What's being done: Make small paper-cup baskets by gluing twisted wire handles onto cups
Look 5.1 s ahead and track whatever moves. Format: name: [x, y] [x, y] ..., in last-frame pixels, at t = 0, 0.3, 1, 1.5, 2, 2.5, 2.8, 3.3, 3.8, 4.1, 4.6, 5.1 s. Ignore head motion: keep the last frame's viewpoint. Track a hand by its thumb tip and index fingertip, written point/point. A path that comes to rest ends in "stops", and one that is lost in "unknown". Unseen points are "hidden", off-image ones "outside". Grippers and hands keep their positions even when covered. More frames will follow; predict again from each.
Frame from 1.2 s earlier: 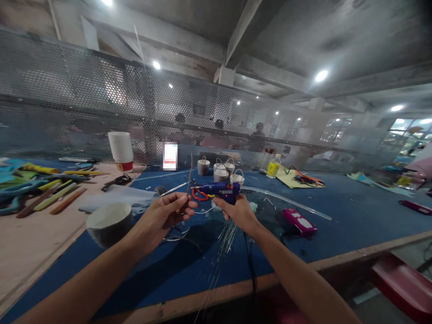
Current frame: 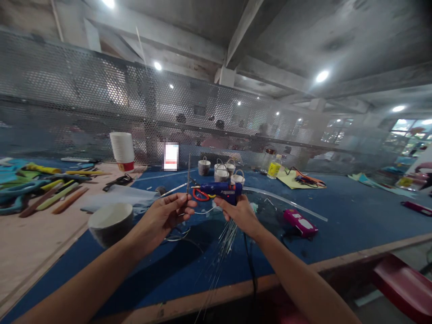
blue hot glue gun: [223, 190] [220, 191] [223, 190] [221, 190] [222, 189] [223, 188] [219, 190] [231, 179] [247, 194] [240, 208] [241, 215] [237, 215]
twisted wire handle: [188, 178] [192, 178] [188, 178] [192, 179] [195, 180] [194, 180] [193, 179] [191, 183] [180, 222] [168, 229] [169, 230] [166, 227]
left hand: [190, 199]/[190, 198] [192, 201]/[193, 201] [191, 198]/[189, 200] [191, 200]/[192, 201] [194, 202]/[192, 205] [193, 201]/[195, 202] [192, 200]/[195, 202] [193, 201]/[193, 201] [182, 233]/[179, 234] [161, 252]/[163, 251] [158, 256]/[160, 254] [155, 254]/[162, 252]
right hand: [215, 198]/[220, 209] [215, 200]/[218, 209] [216, 198]/[219, 208] [215, 199]/[218, 209] [215, 198]/[219, 210] [216, 197]/[217, 206] [214, 200]/[219, 211] [229, 187]/[233, 194] [242, 202]/[239, 203] [231, 216]/[233, 219] [233, 219]/[233, 222] [230, 222]/[230, 225]

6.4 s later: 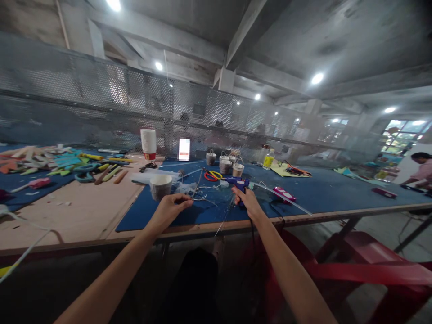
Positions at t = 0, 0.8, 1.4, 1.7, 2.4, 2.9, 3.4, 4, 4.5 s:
blue hot glue gun: [238, 184] [239, 184] [242, 182] [243, 182] [239, 185] [244, 188] [237, 192] [243, 196] [243, 196]
twisted wire handle: [197, 184] [197, 184] [196, 182] [197, 182] [200, 189] [200, 188] [200, 187] [196, 192] [171, 182]
left hand: [193, 200]/[193, 202] [194, 200]/[194, 202] [194, 200]/[194, 201] [194, 200]/[195, 202] [196, 202]/[194, 204] [196, 203]/[194, 204] [196, 203]/[195, 205] [194, 203]/[194, 205] [168, 186]/[164, 193]
right hand: [234, 187]/[234, 192] [234, 187]/[234, 192] [235, 186]/[236, 189] [235, 187]/[236, 191] [234, 187]/[238, 194] [238, 187]/[241, 196] [237, 190]/[247, 196] [202, 192]/[194, 186] [179, 179]/[176, 180]

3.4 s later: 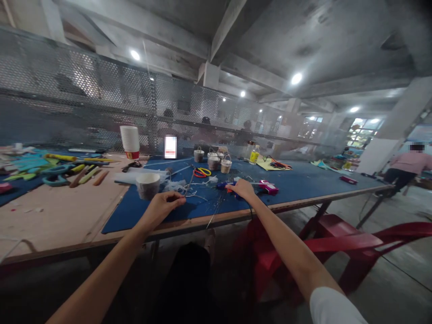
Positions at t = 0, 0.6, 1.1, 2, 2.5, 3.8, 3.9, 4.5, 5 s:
twisted wire handle: [190, 184] [186, 188] [160, 179] [146, 170] [146, 167] [146, 166] [146, 166] [145, 169] [145, 171]
left hand: [187, 199]/[185, 201] [185, 199]/[185, 201] [157, 184]/[153, 191] [138, 173]/[138, 176] [138, 170]/[138, 174] [144, 171]/[142, 173] [144, 171]/[143, 173] [138, 172]/[142, 172] [144, 189]/[154, 177]
right hand: [226, 184]/[236, 189] [192, 187]/[184, 183] [168, 177]/[165, 177] [153, 168]/[155, 167] [152, 163]/[151, 165] [150, 164]/[152, 166] [151, 165]/[153, 167] [151, 167]/[153, 169] [148, 167]/[148, 170]

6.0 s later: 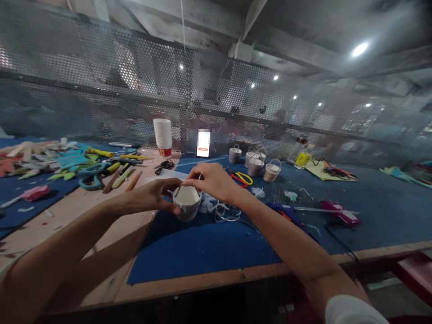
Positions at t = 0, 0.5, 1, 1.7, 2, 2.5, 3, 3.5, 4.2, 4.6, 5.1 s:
twisted wire handle: [180, 186] [179, 187] [180, 186] [180, 186] [180, 186] [180, 186] [180, 188] [181, 186] [182, 183] [183, 180] [193, 168]
left hand: [182, 211]/[190, 191] [181, 211]/[189, 192] [181, 210]/[190, 192] [182, 211]/[192, 190] [181, 211]/[190, 192] [181, 210]/[190, 191] [182, 210]/[192, 191] [184, 209]/[194, 189] [182, 209]/[193, 188] [183, 210]/[195, 187] [171, 211]/[186, 185]
right hand: [183, 182]/[188, 184] [185, 179]/[189, 184] [185, 179]/[189, 185] [185, 178]/[189, 184] [184, 179]/[189, 184] [184, 180]/[190, 184] [183, 180]/[188, 185] [185, 181]/[189, 183] [185, 178]/[191, 182] [187, 175]/[192, 179] [201, 166]/[203, 171]

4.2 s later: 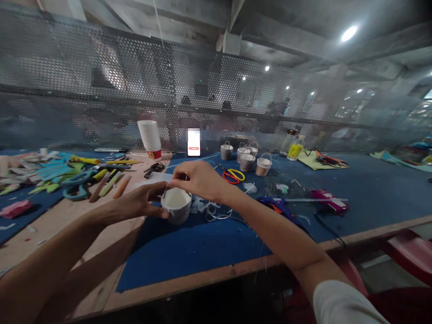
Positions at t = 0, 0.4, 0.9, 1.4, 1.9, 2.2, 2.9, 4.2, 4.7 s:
twisted wire handle: [167, 187] [168, 183] [174, 171] [191, 197] [235, 212] [232, 214] [231, 224] [249, 214] [235, 222]
left hand: [170, 213]/[181, 190] [170, 214]/[183, 189] [156, 217]/[173, 188] [184, 210]/[182, 208] [210, 224]/[203, 204] [231, 231]/[222, 218] [221, 226]/[216, 219] [230, 230]/[223, 225] [232, 226]/[226, 221]
right hand: [168, 182]/[176, 185] [170, 179]/[177, 182] [182, 169]/[186, 174] [202, 194]/[202, 197] [234, 197]/[231, 199] [242, 203]/[237, 205] [247, 215]/[237, 210] [274, 205]/[258, 202] [285, 215]/[290, 211]

